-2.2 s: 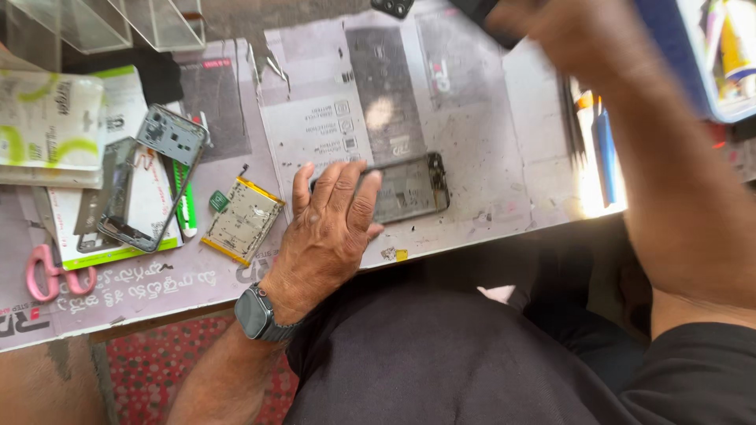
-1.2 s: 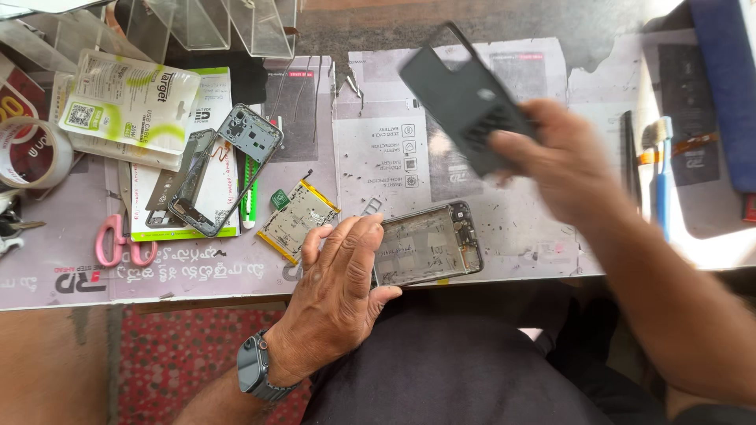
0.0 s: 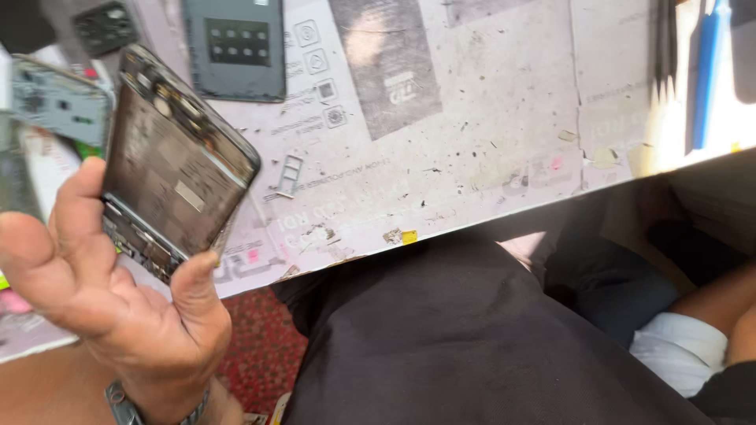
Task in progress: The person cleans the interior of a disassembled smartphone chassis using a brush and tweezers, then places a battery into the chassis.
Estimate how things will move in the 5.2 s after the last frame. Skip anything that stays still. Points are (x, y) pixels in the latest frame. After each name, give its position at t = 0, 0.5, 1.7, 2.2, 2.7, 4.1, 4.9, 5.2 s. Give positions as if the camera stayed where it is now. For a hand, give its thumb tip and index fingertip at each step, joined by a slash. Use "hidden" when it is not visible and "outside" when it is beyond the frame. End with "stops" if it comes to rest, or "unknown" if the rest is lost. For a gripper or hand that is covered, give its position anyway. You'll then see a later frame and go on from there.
open smartphone chassis: (171, 171) (330, 221) (432, 176) stops
silver battery with yellow edges: (184, 288) (184, 288) (184, 288) (171, 300) (181, 309) (466, 251) (453, 185) (451, 184)
left hand: (216, 271)/(39, 242) (334, 289)/(274, 230) (191, 320)/(116, 299) (205, 331)/(109, 317) (206, 336)/(88, 328) (466, 319)/(381, 277) (418, 294)/(402, 276) (416, 292)/(400, 272)
right hand: (606, 150)/(616, 133) (603, 171)/(622, 150) (414, 243)/(458, 195) (323, 288)/(331, 244) (168, 236)/(148, 217) (491, 307)/(482, 210) (429, 216)/(467, 159) (424, 214)/(457, 166)

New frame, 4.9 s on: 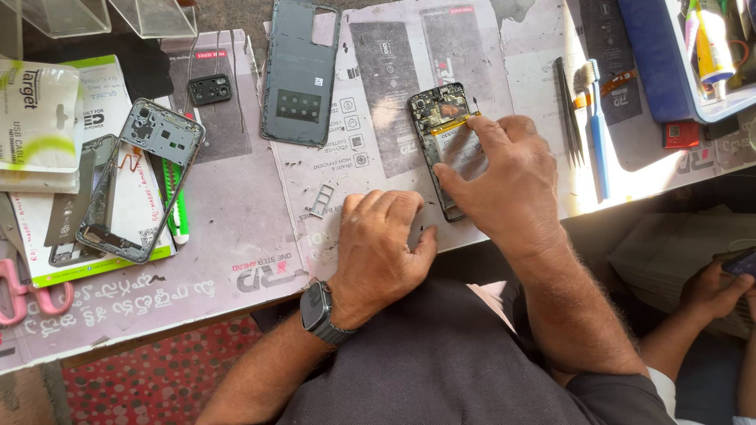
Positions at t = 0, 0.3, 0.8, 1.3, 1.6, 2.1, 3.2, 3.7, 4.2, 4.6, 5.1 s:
open smartphone chassis: (452, 148) (452, 148) (452, 148) (452, 148) (452, 148) (461, 160) (434, 154) (438, 140) (437, 149) (431, 147) (420, 140)
silver battery with yellow edges: (461, 151) (458, 152) (451, 165) (451, 165) (451, 165) (464, 177) (440, 174) (443, 158) stops
left hand: (432, 229)/(421, 207) (430, 227)/(421, 202) (449, 238)/(437, 189) (461, 250)/(442, 185) (456, 237)/(443, 183) (455, 206)/(409, 149) (437, 163)/(433, 153) (449, 193)/(439, 176) (442, 173)/(452, 147) (413, 153)/(464, 132) (383, 141)/(441, 129)
right hand: (442, 169)/(476, 119) (438, 168)/(468, 128) (497, 123)/(504, 106) (448, 91)/(453, 80) (432, 103)/(467, 93) (481, 146)/(480, 75) (469, 199)/(452, 178) (466, 203)/(454, 174) (464, 208)/(450, 176) (480, 168)/(489, 163) (492, 161)/(498, 163)

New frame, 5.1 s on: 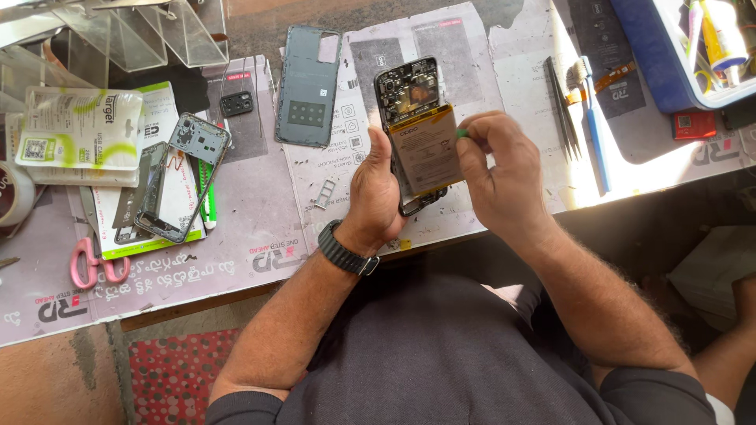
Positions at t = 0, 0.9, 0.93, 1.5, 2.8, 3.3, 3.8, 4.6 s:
open smartphone chassis: (412, 136) (406, 147) (408, 147) (409, 150) (423, 150) (422, 151) (430, 155) (426, 155)
silver battery with yellow edges: (426, 151) (445, 165) (447, 168) (453, 170) (460, 174) (459, 174) (464, 180) (459, 182)
left hand: (369, 131)/(427, 122) (347, 124)/(427, 113) (348, 124)/(426, 113) (358, 124)/(427, 114) (367, 127)/(440, 127) (368, 126)/(446, 130) (444, 176)/(450, 154) (446, 185)/(448, 155)
right hand: (462, 140)/(468, 141) (477, 164)/(475, 168) (483, 170)/(479, 173) (489, 175)/(496, 170) (481, 174)/(485, 176) (479, 182)/(490, 177) (476, 178)/(495, 163) (534, 182)/(514, 139)

